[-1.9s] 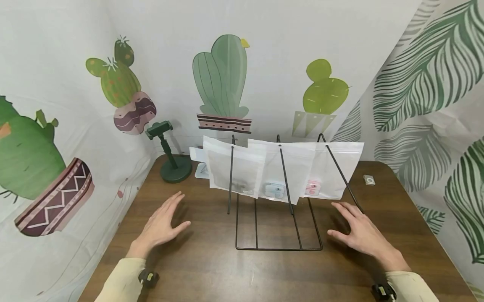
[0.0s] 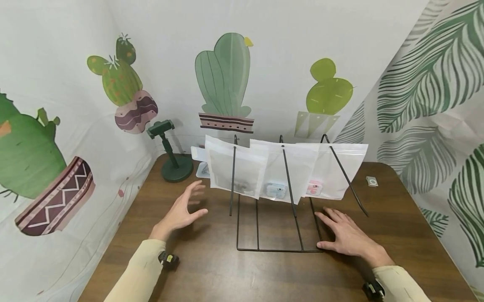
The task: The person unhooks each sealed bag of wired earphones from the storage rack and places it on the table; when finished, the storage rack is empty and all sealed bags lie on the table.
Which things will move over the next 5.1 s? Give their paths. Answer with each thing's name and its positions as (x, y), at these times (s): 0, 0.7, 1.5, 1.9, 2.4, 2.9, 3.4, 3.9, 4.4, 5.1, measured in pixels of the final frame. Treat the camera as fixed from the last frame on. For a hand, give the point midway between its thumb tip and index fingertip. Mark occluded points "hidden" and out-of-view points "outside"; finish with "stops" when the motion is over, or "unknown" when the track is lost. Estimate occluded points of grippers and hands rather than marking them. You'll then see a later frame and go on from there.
sealed bag with white earphones: (237, 169) (237, 169) (237, 169) (234, 170) (234, 171) (234, 172) (234, 176) (235, 180) (235, 185) (235, 189)
left hand: (204, 196) (208, 186) (215, 181) (216, 180) (219, 182) (220, 184) (220, 186) (221, 190) (222, 195) (222, 200)

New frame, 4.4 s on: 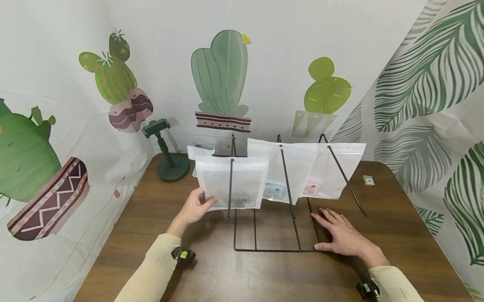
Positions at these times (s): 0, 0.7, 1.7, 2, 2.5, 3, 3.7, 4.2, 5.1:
sealed bag with white earphones: (232, 185) (232, 189) (232, 196) (232, 197) (231, 201) (231, 204) (232, 212) (232, 217) (232, 225)
left hand: (219, 195) (219, 200) (219, 206) (219, 207) (218, 212) (219, 216) (218, 221) (218, 225) (219, 232)

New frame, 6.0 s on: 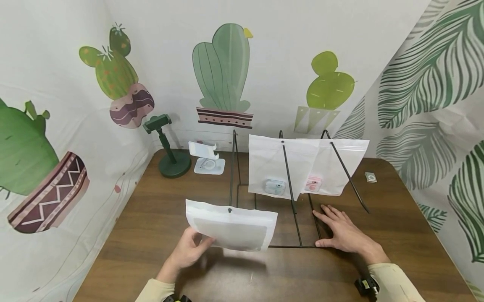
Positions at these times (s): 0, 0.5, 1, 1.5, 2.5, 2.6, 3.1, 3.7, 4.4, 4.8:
sealed bag with white earphones: (231, 227) (231, 234) (223, 235) (215, 221) (208, 208) (208, 207) (209, 207) (209, 209) stops
left hand: (217, 234) (216, 239) (208, 243) (199, 236) (193, 218) (193, 218) (194, 215) (195, 213) (190, 218) (189, 216)

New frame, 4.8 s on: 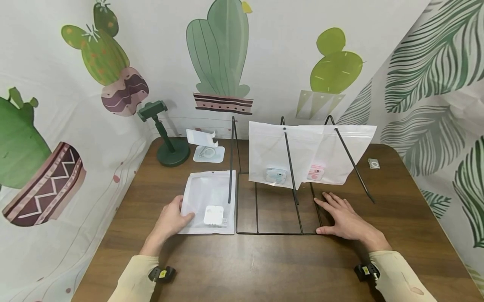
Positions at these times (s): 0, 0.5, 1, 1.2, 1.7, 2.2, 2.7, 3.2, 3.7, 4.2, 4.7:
left hand: (189, 206) (189, 206) (190, 206) (195, 204) (211, 197) (227, 187) (239, 179) (247, 169) (250, 164) (253, 163) (258, 163)

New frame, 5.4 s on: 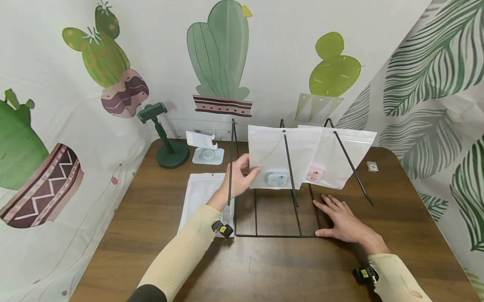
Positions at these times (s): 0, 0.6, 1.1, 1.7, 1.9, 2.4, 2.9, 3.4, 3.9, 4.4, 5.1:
sealed bag with blue earphones: (283, 159) (282, 159) (282, 160) (282, 167) (283, 168) (283, 171) (284, 177) (285, 180) (287, 184) (287, 187) (287, 192)
left hand: (260, 165) (260, 164) (260, 166) (259, 172) (259, 173) (260, 177) (259, 182) (261, 186) (262, 188) (262, 191) (262, 196)

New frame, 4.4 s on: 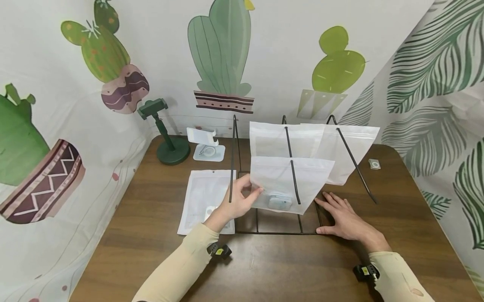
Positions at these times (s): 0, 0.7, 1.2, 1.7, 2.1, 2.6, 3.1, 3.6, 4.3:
sealed bag with blue earphones: (289, 185) (288, 190) (290, 195) (291, 199) (292, 203) (293, 209) (296, 216) (298, 226) (278, 233)
left hand: (263, 188) (263, 193) (263, 197) (265, 202) (265, 207) (267, 212) (267, 218) (268, 225) (251, 234)

